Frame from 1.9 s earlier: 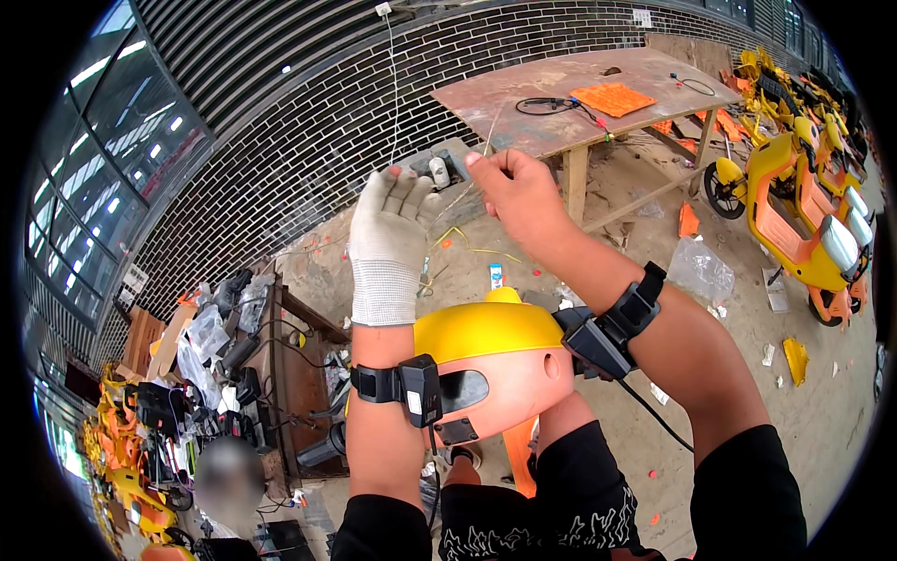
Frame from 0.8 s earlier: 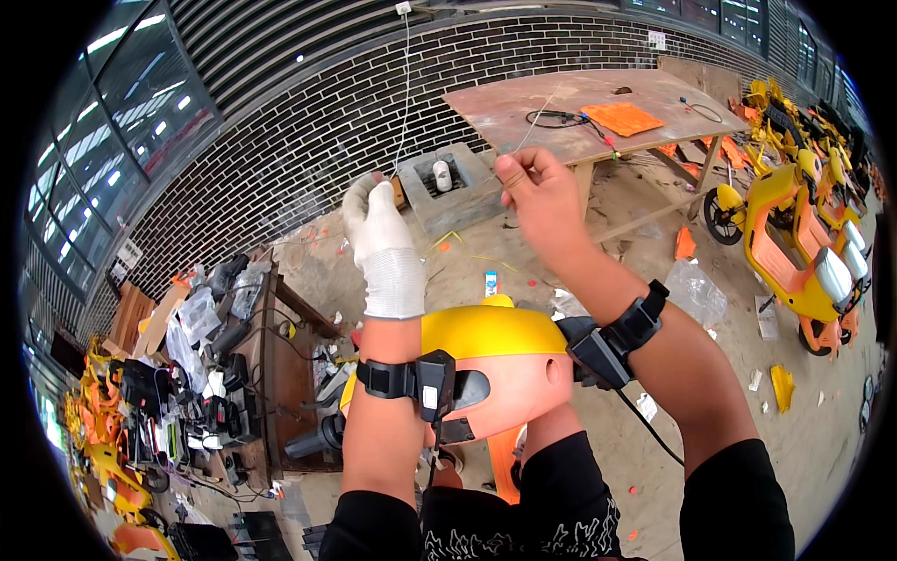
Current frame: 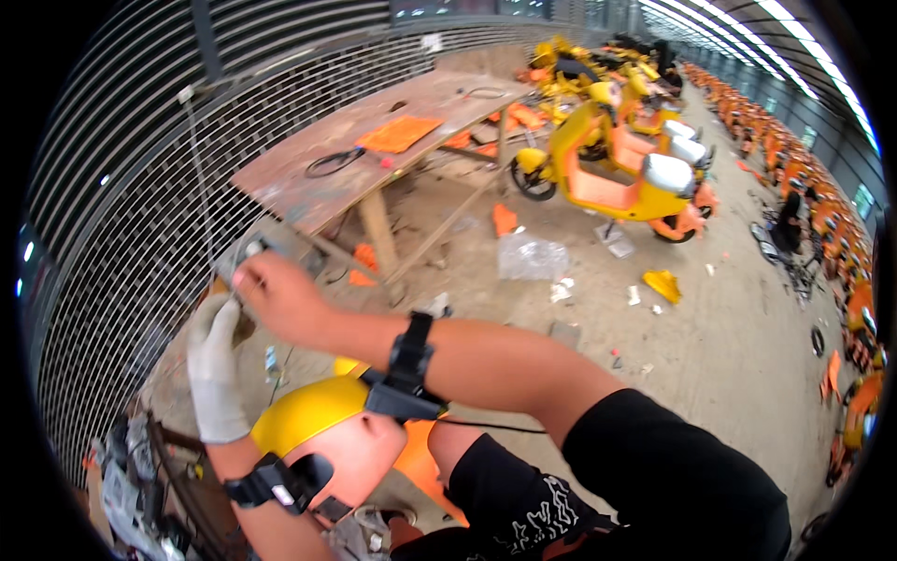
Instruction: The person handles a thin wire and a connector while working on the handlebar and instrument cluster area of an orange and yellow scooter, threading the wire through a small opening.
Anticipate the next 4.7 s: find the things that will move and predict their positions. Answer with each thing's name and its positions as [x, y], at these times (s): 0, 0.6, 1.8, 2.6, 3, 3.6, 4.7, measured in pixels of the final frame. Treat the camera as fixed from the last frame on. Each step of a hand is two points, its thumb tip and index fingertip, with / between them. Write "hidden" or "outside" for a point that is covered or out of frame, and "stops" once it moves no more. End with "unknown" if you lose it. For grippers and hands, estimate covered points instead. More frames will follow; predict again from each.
thin pale wire: [231, 288] [240, 287] [232, 287] [259, 304] [237, 289] [251, 280] [239, 291]
left hand: [229, 307]/[237, 300] [236, 301]/[249, 297] [230, 303]/[242, 303] [255, 309]/[255, 306] [226, 297]/[236, 302] [248, 301]/[257, 303] [230, 303]/[240, 313]
right hand: [239, 279]/[247, 280] [241, 283]/[246, 286] [233, 283]/[232, 287] [262, 292]/[281, 298] [244, 272]/[238, 281] [248, 287]/[258, 294] [241, 291]/[241, 295]

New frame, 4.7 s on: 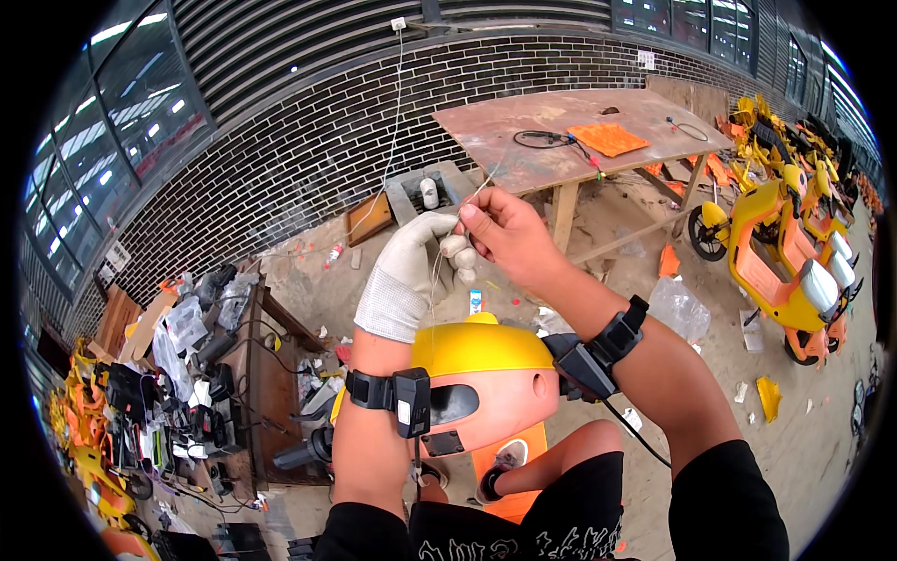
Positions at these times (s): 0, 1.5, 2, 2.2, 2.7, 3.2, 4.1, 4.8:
thin pale wire: [462, 210] [468, 211] [480, 226] [446, 207] [431, 205] [434, 202] [439, 212] [433, 197]
left hand: [448, 217]/[456, 229] [452, 219]/[458, 230] [466, 233]/[462, 233] [428, 221]/[432, 224] [416, 210]/[417, 222] [419, 209]/[420, 223] [440, 227]/[431, 226] [419, 207]/[424, 219]
right hand: [465, 210]/[459, 214] [475, 200]/[471, 209] [484, 219]/[486, 238] [458, 200]/[449, 209] [450, 208]/[446, 209] [450, 204]/[450, 210] [456, 213]/[456, 222] [448, 193]/[444, 206]

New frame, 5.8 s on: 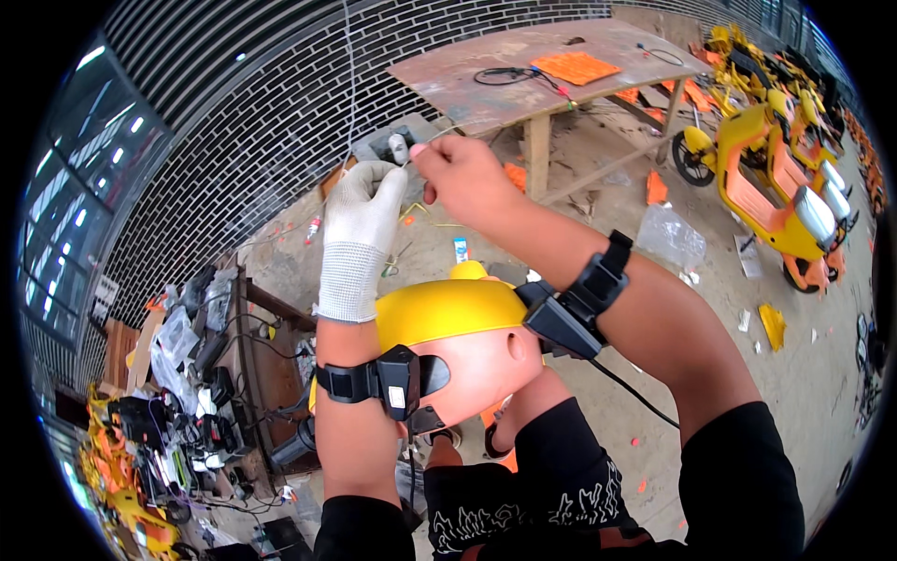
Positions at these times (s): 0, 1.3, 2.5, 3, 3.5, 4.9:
thin pale wire: [408, 163] [424, 152] [426, 161] [407, 158] stops
left hand: [396, 174]/[397, 179] [398, 162]/[406, 175] [407, 182]/[403, 185] [389, 160]/[402, 170] [401, 169]/[416, 172] [398, 166]/[408, 166]
right hand: [415, 154]/[417, 173] [435, 134]/[431, 148] [426, 157]/[432, 178] [409, 147]/[403, 158] [408, 150]/[413, 169] [407, 151]/[411, 160]

